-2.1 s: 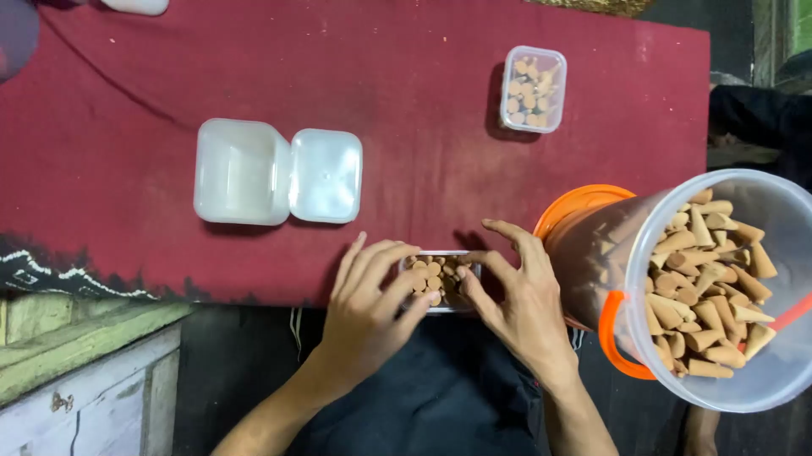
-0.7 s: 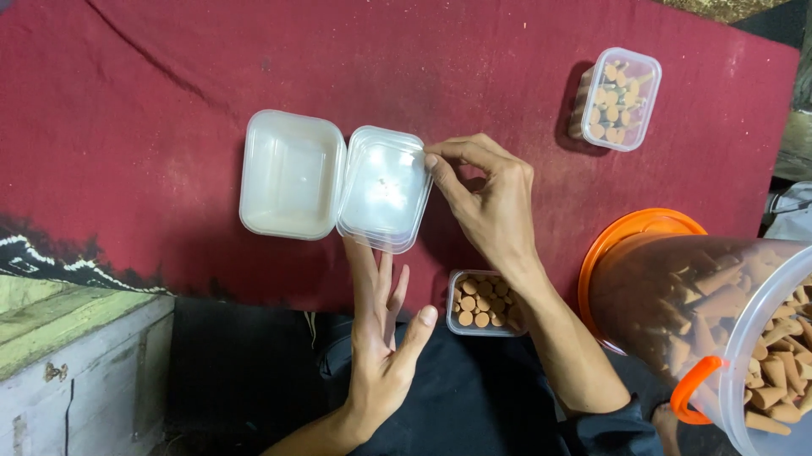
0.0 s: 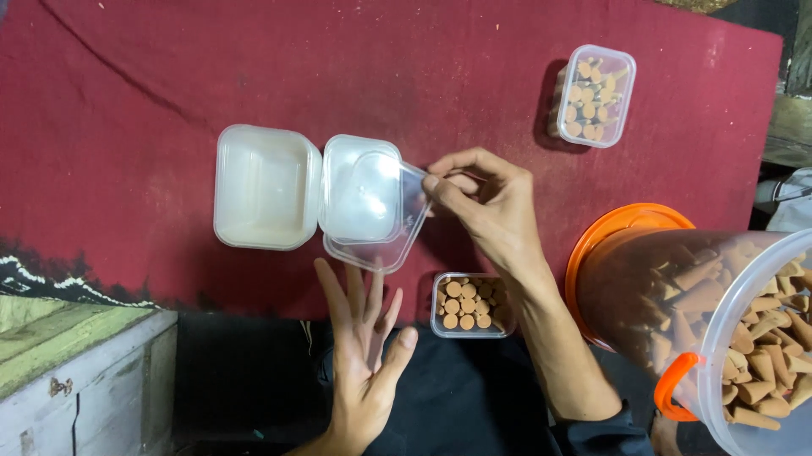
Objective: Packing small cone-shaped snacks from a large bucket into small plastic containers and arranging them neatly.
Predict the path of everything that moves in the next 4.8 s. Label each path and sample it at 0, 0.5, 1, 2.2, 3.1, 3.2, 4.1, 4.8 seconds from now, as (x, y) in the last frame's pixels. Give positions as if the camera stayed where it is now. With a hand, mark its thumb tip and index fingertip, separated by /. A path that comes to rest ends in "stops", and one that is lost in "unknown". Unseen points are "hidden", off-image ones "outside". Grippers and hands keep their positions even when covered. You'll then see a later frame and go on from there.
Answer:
clear plastic lid: (378, 213) (477, 251) (511, 317) (492, 325) (484, 307) (489, 319) (496, 320) (484, 308)
left hand: (408, 328)/(319, 263) (491, 320)/(425, 221) (544, 403)/(460, 242) (492, 377)/(471, 282) (473, 319)/(464, 285) (480, 327)/(472, 284) (468, 338)/(445, 286) (461, 303)/(464, 256)
right hand: (427, 182)/(428, 172) (525, 244)/(537, 236) (515, 387)/(535, 291) (504, 356)/(526, 307) (481, 376)/(514, 316) (491, 404)/(522, 323) (488, 363)/(519, 278) (479, 345)/(489, 270)

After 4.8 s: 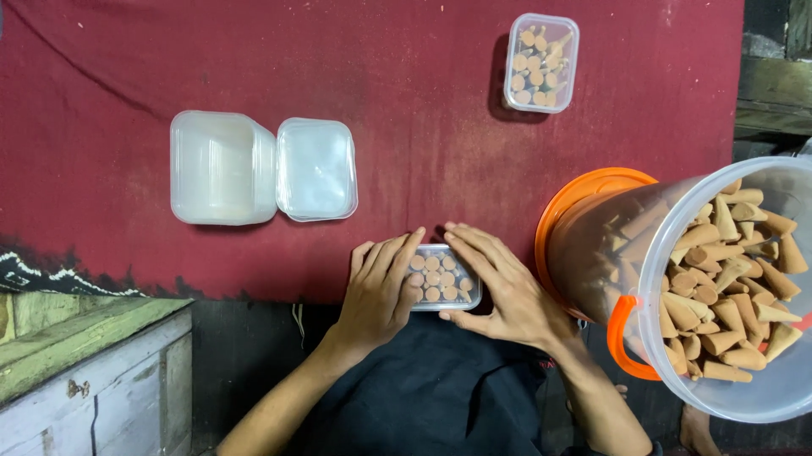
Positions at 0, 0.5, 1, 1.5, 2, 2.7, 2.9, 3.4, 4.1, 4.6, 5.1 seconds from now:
clear plastic container filled with cones: (439, 277) (439, 277) (440, 277) (438, 279) (437, 293) (434, 277) (428, 276) (422, 276) (424, 280) (426, 304) (457, 297)
clear plastic lid: (439, 276) (440, 276) (440, 276) (438, 278) (437, 292) (434, 276) (428, 275) (422, 275) (424, 279) (429, 289) (459, 270)
left hand: (420, 274)/(423, 230) (414, 276)/(420, 234) (412, 279)/(417, 234) (408, 279)/(413, 233) (417, 290)/(411, 234) (424, 264)/(425, 230) (413, 267)/(400, 221) (415, 293)/(413, 229) (413, 335)/(412, 251) (431, 358)/(429, 295) (435, 318)/(457, 267)
right hand: (442, 316)/(442, 238) (449, 300)/(450, 234) (451, 300)/(451, 235) (449, 300)/(452, 234) (453, 319)/(459, 239) (459, 259)/(449, 232) (444, 242)/(431, 227) (432, 324)/(435, 224) (432, 317)/(437, 250) (452, 325)/(443, 268) (504, 304)/(480, 277)

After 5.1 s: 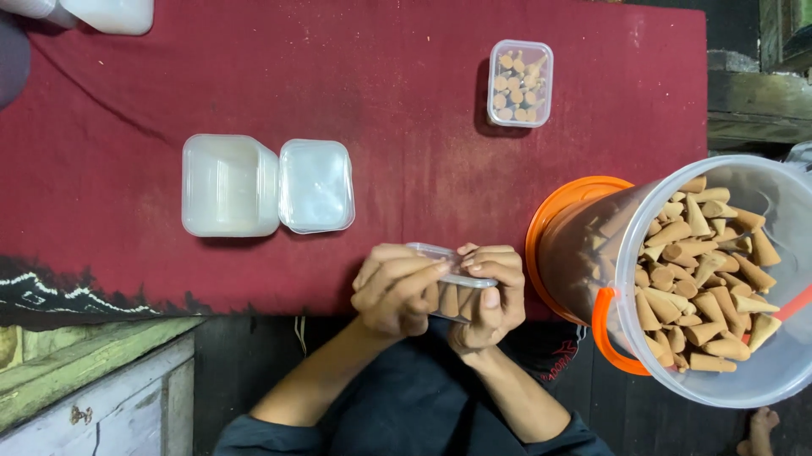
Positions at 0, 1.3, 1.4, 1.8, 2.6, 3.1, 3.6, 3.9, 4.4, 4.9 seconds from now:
clear plastic container filled with cones: (449, 291) (437, 280) (446, 269) (456, 275) (435, 290) (445, 323) (429, 294) (449, 309) (440, 292) (433, 283)
clear plastic lid: (450, 266) (437, 273) (446, 265) (456, 271) (435, 289) (445, 323) (429, 293) (449, 308) (440, 291) (433, 282)
left hand: (428, 308)/(448, 263) (434, 336)/(430, 292) (436, 297)/(417, 226) (436, 308)/(432, 239) (407, 257)/(426, 247) (447, 289)/(448, 273) (395, 268)/(416, 263) (439, 274)/(445, 241) (420, 291)/(403, 270) (401, 278)/(416, 258)
right hand: (494, 297)/(471, 274) (489, 287)/(460, 245) (479, 298)/(472, 249) (483, 298)/(473, 233) (462, 267)/(448, 248) (451, 283)/(439, 302) (470, 295)/(448, 256) (464, 262)/(440, 271) (483, 282)/(456, 264) (465, 295)/(466, 250)

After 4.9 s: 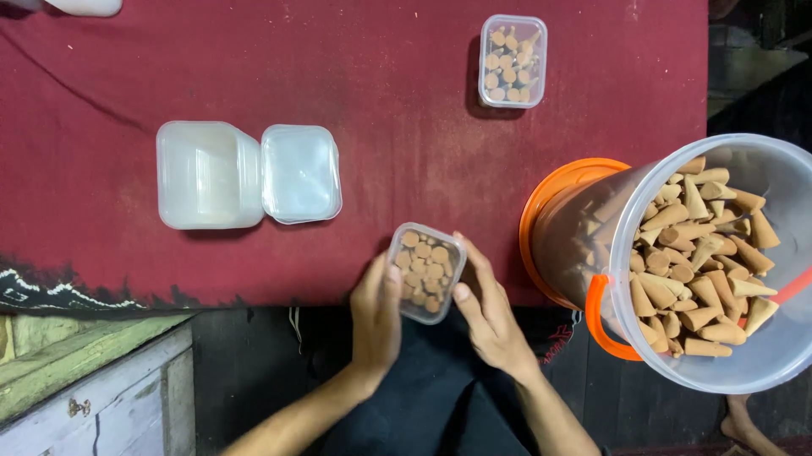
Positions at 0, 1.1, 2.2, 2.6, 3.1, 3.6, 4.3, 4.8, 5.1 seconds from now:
clear plastic container filled with cones: (424, 274) (437, 289) (452, 264) (435, 194) (441, 92) (455, 49) (450, 62) stops
clear plastic lid: (424, 272) (437, 285) (452, 260) (436, 190) (442, 89) (456, 45) (450, 58) stops
left hand: (390, 269)/(406, 248) (446, 331)/(430, 298) (411, 286)/(419, 257) (428, 208)/(397, 166) (434, 105)/(406, 74) (443, 58)/(411, 11) (441, 75)/(414, 34) (445, 99)/(398, 45) (272, 208)/(242, 196)
right hand: (457, 286)/(458, 239) (443, 347)/(454, 301) (457, 309)/(481, 257) (457, 262)/(488, 209) (528, 110)/(560, 86) (534, 84)/(555, 54) (544, 83)/(557, 55) (528, 95)/(565, 66) (404, 135)/(397, 135)

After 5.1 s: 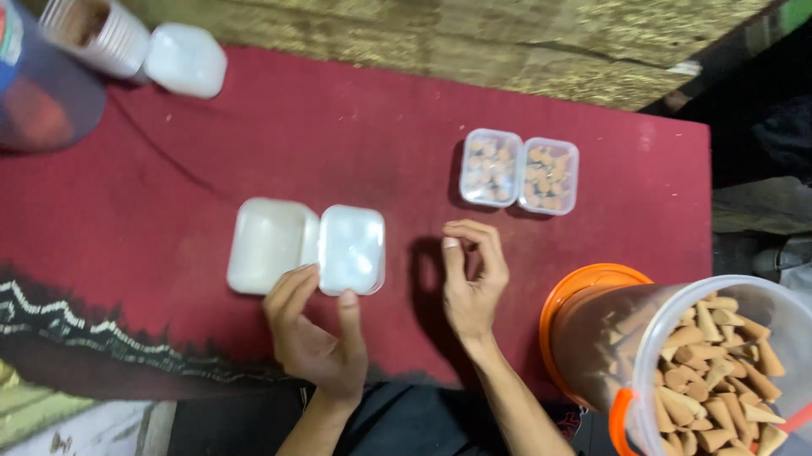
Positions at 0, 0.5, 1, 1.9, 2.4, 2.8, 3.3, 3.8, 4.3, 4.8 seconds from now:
empty clear plastic container: (268, 247) (267, 244) (263, 243) (449, 354) (492, 348) (498, 344) (495, 356) (480, 362) (461, 364) (477, 350)
left hand: (339, 291)/(317, 279) (271, 290)/(219, 273) (303, 292)/(212, 274) (414, 328)/(427, 312) (456, 340)/(458, 317) (467, 340)/(469, 302) (516, 381)/(482, 293) (497, 379)/(492, 315) (466, 339)/(464, 292) (489, 431)/(458, 308)
right hand: (452, 236)/(446, 235) (289, 229)/(300, 201) (296, 214)/(305, 216) (455, 311)/(454, 308) (483, 379)/(522, 329) (481, 375)/(517, 354) (487, 364)/(485, 374) (469, 362)/(472, 354) (494, 360)/(503, 327) (497, 342)/(502, 347)

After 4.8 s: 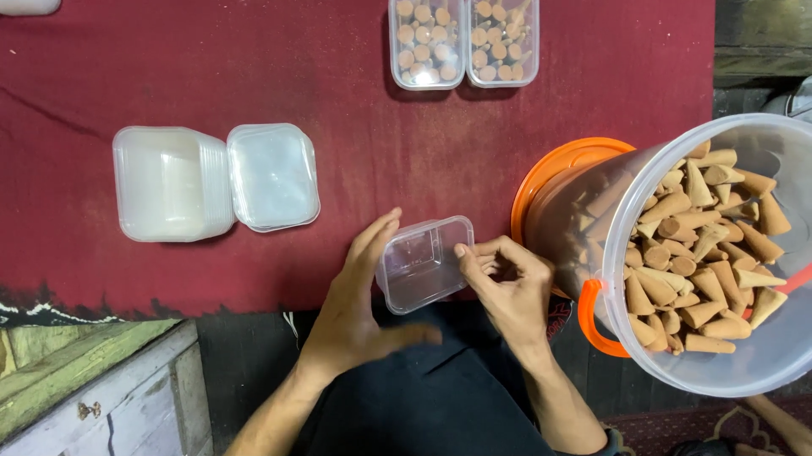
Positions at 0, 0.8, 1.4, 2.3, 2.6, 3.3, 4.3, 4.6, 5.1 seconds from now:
empty clear plastic container: (426, 263) (414, 267) (423, 252) (435, 247) (425, 241) (406, 261) stops
left hand: (445, 347)/(396, 221) (412, 273)/(408, 239) (435, 297)/(404, 220) (412, 273)/(399, 212) (399, 267)/(390, 203) (407, 344)/(352, 236) (735, 295)/(759, 246) (739, 248)/(755, 214) (711, 239)/(702, 239)
right hand: (456, 251)/(461, 255) (456, 258)/(457, 237) (453, 305)/(465, 202) (456, 272)/(462, 207) (444, 270)/(454, 201) (450, 310)/(509, 222) (745, 262)/(746, 233) (730, 240)/(744, 249) outside

